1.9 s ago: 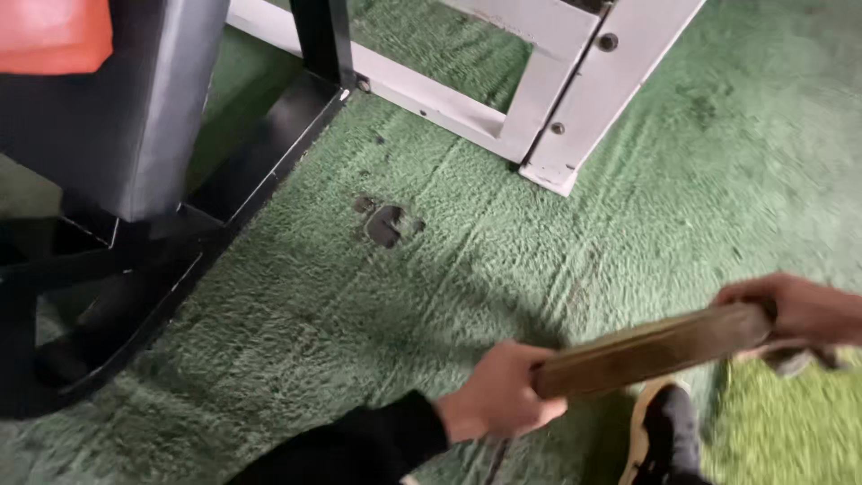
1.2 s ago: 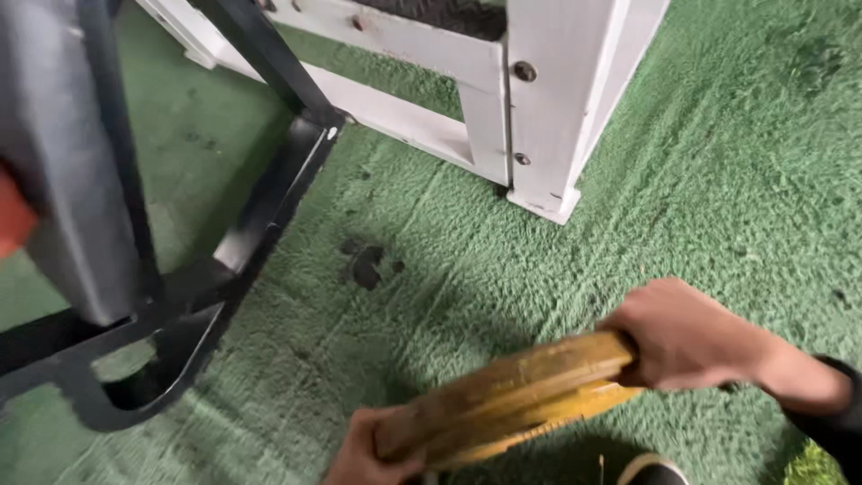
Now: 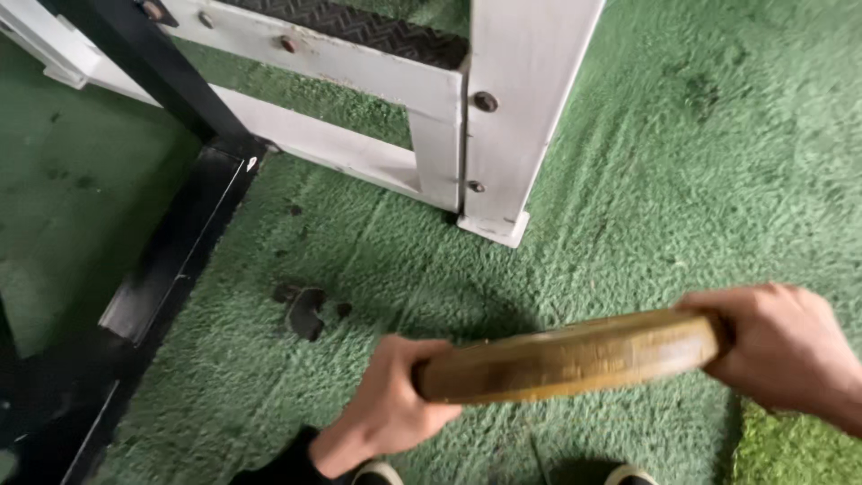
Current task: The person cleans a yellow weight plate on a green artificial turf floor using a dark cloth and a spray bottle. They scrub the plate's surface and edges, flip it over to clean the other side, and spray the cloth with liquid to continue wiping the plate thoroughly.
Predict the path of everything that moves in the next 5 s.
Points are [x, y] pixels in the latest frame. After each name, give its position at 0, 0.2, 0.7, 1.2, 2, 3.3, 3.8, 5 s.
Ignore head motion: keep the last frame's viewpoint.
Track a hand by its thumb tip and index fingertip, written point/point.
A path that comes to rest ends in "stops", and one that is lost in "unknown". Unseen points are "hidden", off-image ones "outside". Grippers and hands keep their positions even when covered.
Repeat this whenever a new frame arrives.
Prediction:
yellow weight plate: [568, 357] [566, 321] [533, 280] [529, 261] [552, 267] [524, 261] [548, 259] [542, 259]
dark cloth: hidden [758, 368] [678, 262] [665, 240] [679, 251] [589, 233] [648, 183] [521, 182]
left hand: [467, 404]/[468, 391] [457, 349]/[464, 344] [436, 269]/[417, 281] [442, 239]/[437, 234] [472, 255]/[434, 190] [506, 224]/[480, 165] [516, 224]/[494, 175] [488, 199]/[494, 185]
right hand: [691, 336]/[670, 332] [667, 321]/[665, 283] [628, 222]/[636, 205] [617, 205]/[618, 177] [629, 208]/[631, 188] [669, 188]/[656, 213] [629, 185]/[709, 183] [541, 178]/[540, 168]

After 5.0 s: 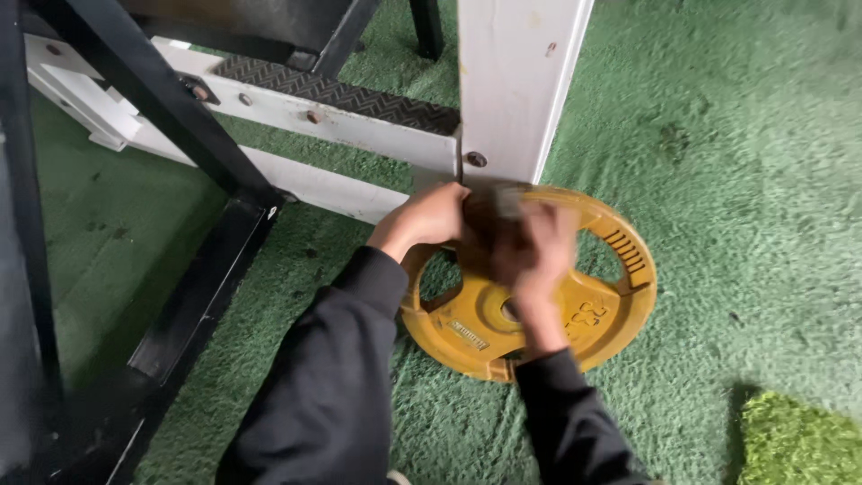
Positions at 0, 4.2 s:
dark cloth: [501, 222] [561, 259]
left hand: [473, 238]/[479, 226] outside
right hand: [518, 219]/[515, 211] [540, 254]/[562, 248]

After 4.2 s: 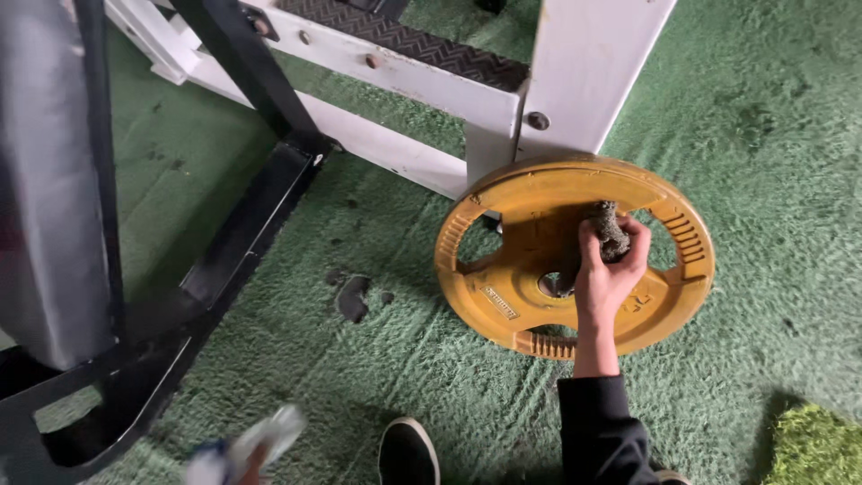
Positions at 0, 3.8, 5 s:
dark cloth: [609, 233] [596, 217] [599, 332]
clear spray bottle with white and blue head: [253, 447] [363, 325] [510, 394]
left hand: [283, 423]/[248, 437] [403, 356]/[341, 368] [524, 390]/[541, 346]
right hand: [587, 225]/[612, 222] [570, 216]/[613, 210] [607, 358]/[615, 300]

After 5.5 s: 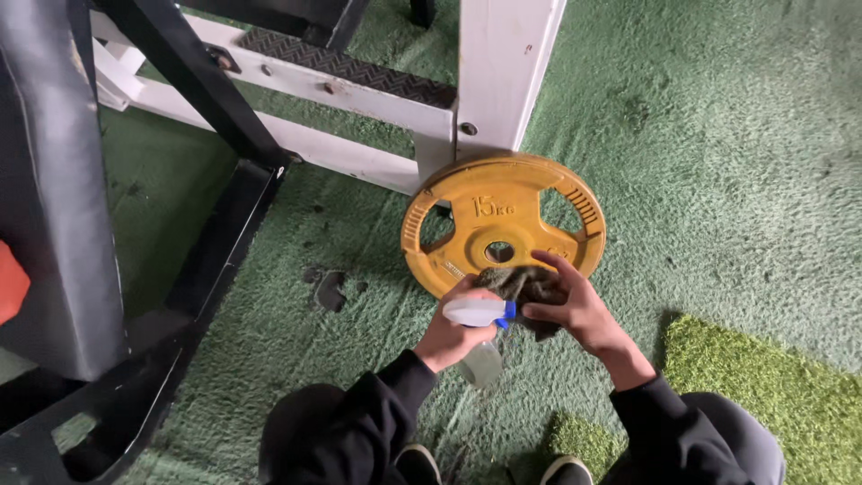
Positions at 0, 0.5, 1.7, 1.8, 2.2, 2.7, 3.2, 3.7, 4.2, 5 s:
dark cloth: [525, 290] [530, 285] [544, 310] [562, 304] [553, 292] [529, 332] [539, 348] [533, 336] [584, 343] [543, 338]
clear spray bottle with white and blue head: [478, 339] [469, 336] [469, 337] [471, 337] [475, 356] [472, 340] [472, 358] [473, 336] [461, 318] [490, 386]
left hand: [494, 333]/[501, 312] [488, 330]/[497, 316] [495, 331]/[503, 306] [503, 342]/[505, 314] [519, 368]/[518, 344] [509, 325]/[511, 296] [515, 355]/[508, 341] [488, 310]/[490, 289] [480, 303]/[477, 280] [517, 382]/[511, 368]
right hand: [521, 321]/[530, 255] [550, 312]/[560, 285] [554, 314]/[538, 291] [558, 315]/[543, 292] [564, 320]/[549, 300] [518, 346]/[518, 342] [532, 329]/[542, 328] [541, 374]/[562, 355] [584, 297]/[584, 295] [590, 279]/[582, 271]

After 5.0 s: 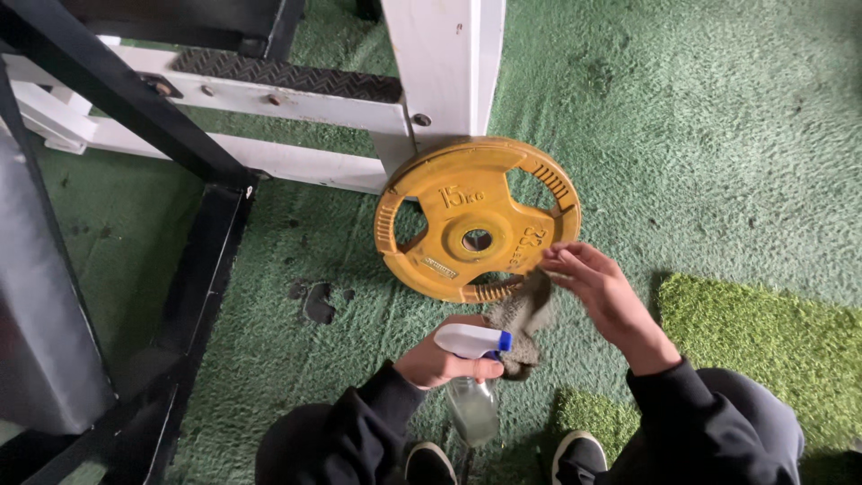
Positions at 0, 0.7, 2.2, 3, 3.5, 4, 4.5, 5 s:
dark cloth: [519, 323] [491, 298] [491, 307] [511, 372] [540, 373] [533, 283] [532, 265] [525, 276]
clear spray bottle with white and blue head: [471, 380] [456, 358] [453, 335] [438, 339] [419, 368] [431, 337] [465, 349] [472, 348]
left hand: [498, 372]/[491, 359] [491, 345]/[481, 338] [485, 319]/[484, 306] [473, 320]/[471, 294] [447, 357]/[470, 319] [477, 341]/[471, 321] [510, 337]/[497, 330] [507, 341]/[493, 340]
right hand: [560, 256]/[553, 248] [507, 285]/[501, 300] [491, 332]/[493, 297] [499, 351]/[478, 356] [548, 370]/[519, 359] [550, 275]/[547, 278] [537, 300]/[539, 276] [539, 290]/[535, 288]

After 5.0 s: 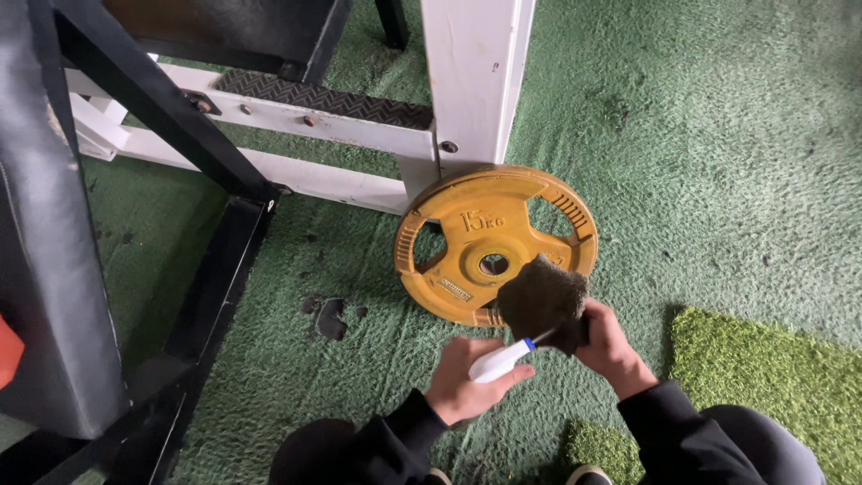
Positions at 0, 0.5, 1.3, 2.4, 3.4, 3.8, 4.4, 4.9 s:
dark cloth: [543, 303] [547, 298] [555, 297] [528, 317] [572, 295] [555, 286] [602, 278] [655, 244]
clear spray bottle with white and blue head: [493, 373] [473, 361] [476, 359] [486, 372] [351, 341] [368, 339] [398, 327] [398, 327]
left hand: [529, 367]/[514, 366] [517, 350]/[500, 346] [514, 356]/[503, 344] [520, 365]/[509, 357] [336, 306]/[304, 312] [354, 314]/[308, 317] [357, 342]/[329, 361] [406, 200]/[394, 210]
right hand: [556, 318]/[552, 316] [570, 291]/[545, 288] [569, 308]/[555, 289] [543, 322]/[527, 320] [577, 268]/[560, 283] [572, 278]/[556, 281] [627, 260]/[598, 242] [678, 236]/[656, 218]

